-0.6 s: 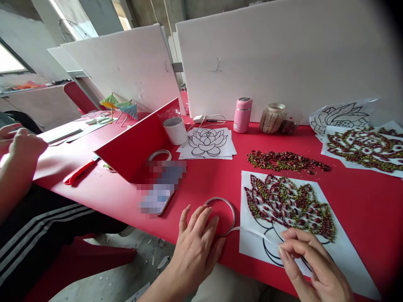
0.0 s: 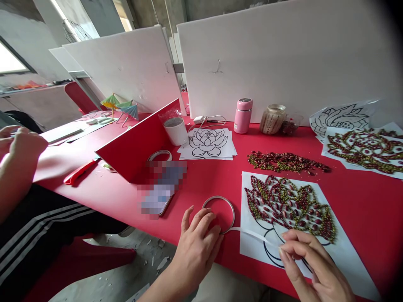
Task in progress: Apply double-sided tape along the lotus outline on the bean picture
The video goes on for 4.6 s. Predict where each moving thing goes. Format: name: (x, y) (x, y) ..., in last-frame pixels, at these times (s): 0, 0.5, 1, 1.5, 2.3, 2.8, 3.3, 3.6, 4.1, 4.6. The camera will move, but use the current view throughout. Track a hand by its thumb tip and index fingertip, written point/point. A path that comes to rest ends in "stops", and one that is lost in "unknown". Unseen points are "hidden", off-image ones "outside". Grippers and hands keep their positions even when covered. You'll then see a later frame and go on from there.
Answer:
thin white double-sided tape roll: (218, 215) (218, 215) (217, 214) (209, 213) (226, 222) (228, 220) (235, 215) (235, 215) (237, 215) (242, 217)
left hand: (218, 233)/(223, 233) (216, 231)/(221, 235) (215, 232)/(220, 233) (216, 231)/(219, 238) (231, 241)/(244, 227) (240, 237)/(243, 232) (254, 237)/(248, 238) (254, 232)/(248, 236) (259, 235)/(250, 246) (261, 239)/(257, 242)
right hand: (287, 255)/(285, 255) (286, 253)/(284, 255) (284, 253)/(282, 254) (291, 256)/(288, 255) (340, 275)/(340, 279) (356, 267)/(358, 271) (363, 268)/(365, 275) (359, 268)/(362, 274) (359, 265)/(364, 274) (366, 267)/(367, 273)

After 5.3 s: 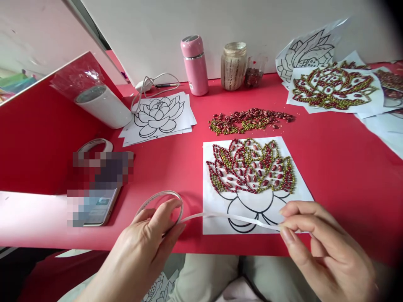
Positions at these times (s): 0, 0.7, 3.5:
thin white double-sided tape roll: (159, 214) (182, 218) (180, 227)
left hand: (181, 223)/(183, 204) (198, 228)/(210, 214) (204, 252)/(221, 225)
right hand: (287, 231)/(286, 233) (300, 233)/(299, 237) (302, 225)/(296, 227)

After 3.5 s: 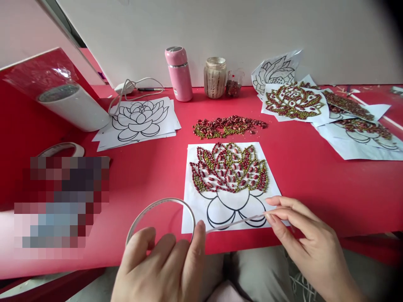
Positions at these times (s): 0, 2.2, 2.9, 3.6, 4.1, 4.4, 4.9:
thin white double-sided tape roll: (161, 231) (171, 227) (174, 222) (175, 215) stops
left hand: (185, 253)/(203, 225) (190, 242)/(204, 222) (206, 220)/(200, 232) (212, 214)/(201, 228) stops
right hand: (273, 218)/(270, 220) (278, 212)/(281, 217) (277, 208)/(279, 215) (275, 203)/(281, 212) (272, 204)/(274, 209) (277, 203)/(280, 213) (273, 200)/(277, 208)

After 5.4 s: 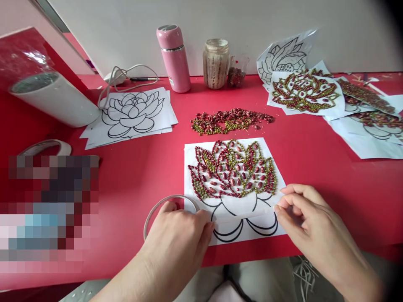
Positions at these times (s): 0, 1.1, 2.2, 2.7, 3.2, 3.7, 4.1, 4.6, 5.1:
left hand: (209, 221)/(200, 237) (204, 215)/(193, 239) (204, 217)/(197, 232) (202, 216)/(198, 235) (201, 215)/(197, 236) (203, 222)/(196, 238) (203, 222)/(200, 233) (202, 224)/(198, 237) (200, 224)/(200, 239)
right hand: (280, 207)/(283, 214) (280, 208)/(283, 214) (290, 205)/(285, 196) (246, 244)/(238, 212) (292, 234)/(290, 205) (221, 219)/(219, 226) (221, 216)/(222, 223) stops

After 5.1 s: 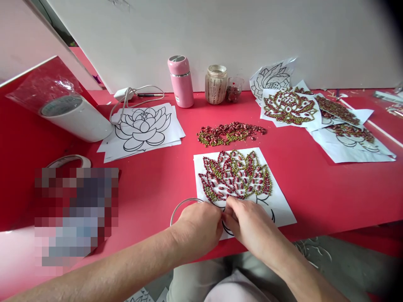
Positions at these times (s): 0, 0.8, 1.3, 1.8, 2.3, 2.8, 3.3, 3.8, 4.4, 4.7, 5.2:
thin white double-sided tape roll: (190, 221) (189, 223) (185, 229) (170, 240) (182, 222) (184, 210) (181, 207) stops
left hand: (215, 221)/(215, 234) (215, 223)/(212, 235) (208, 234)/(207, 250) (202, 243)/(206, 229) (206, 231)/(210, 220) (207, 219)/(211, 210) (205, 217)/(211, 207) (205, 216)/(211, 208) (203, 219)/(211, 210) (204, 216)/(212, 205) (206, 215)/(213, 203)
right hand: (230, 213)/(230, 219) (227, 218)/(231, 223) (226, 217)/(230, 223) (248, 217)/(244, 219) (245, 235)/(235, 218) (243, 231)/(236, 214) (245, 242)/(235, 226) (234, 236)/(231, 238) (278, 227)/(279, 223) (287, 223)/(286, 221) (240, 230)/(235, 233)

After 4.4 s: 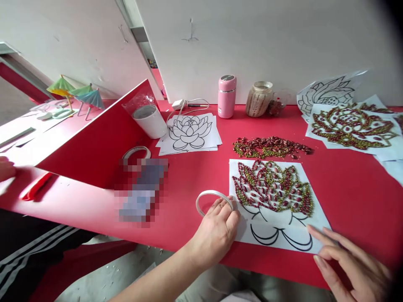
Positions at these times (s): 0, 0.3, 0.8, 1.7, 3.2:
thin white double-sided tape roll: (214, 205) (212, 203) (213, 204) (229, 222) (204, 189)
left hand: (231, 222)/(239, 217) (232, 220)/(242, 212) (235, 220)/(242, 211) (250, 261)/(240, 210) (209, 215)/(212, 211)
right hand: (316, 261)/(317, 258) (329, 261)/(328, 258) (268, 247)/(262, 247) (261, 258)/(255, 227) (226, 209)/(221, 188)

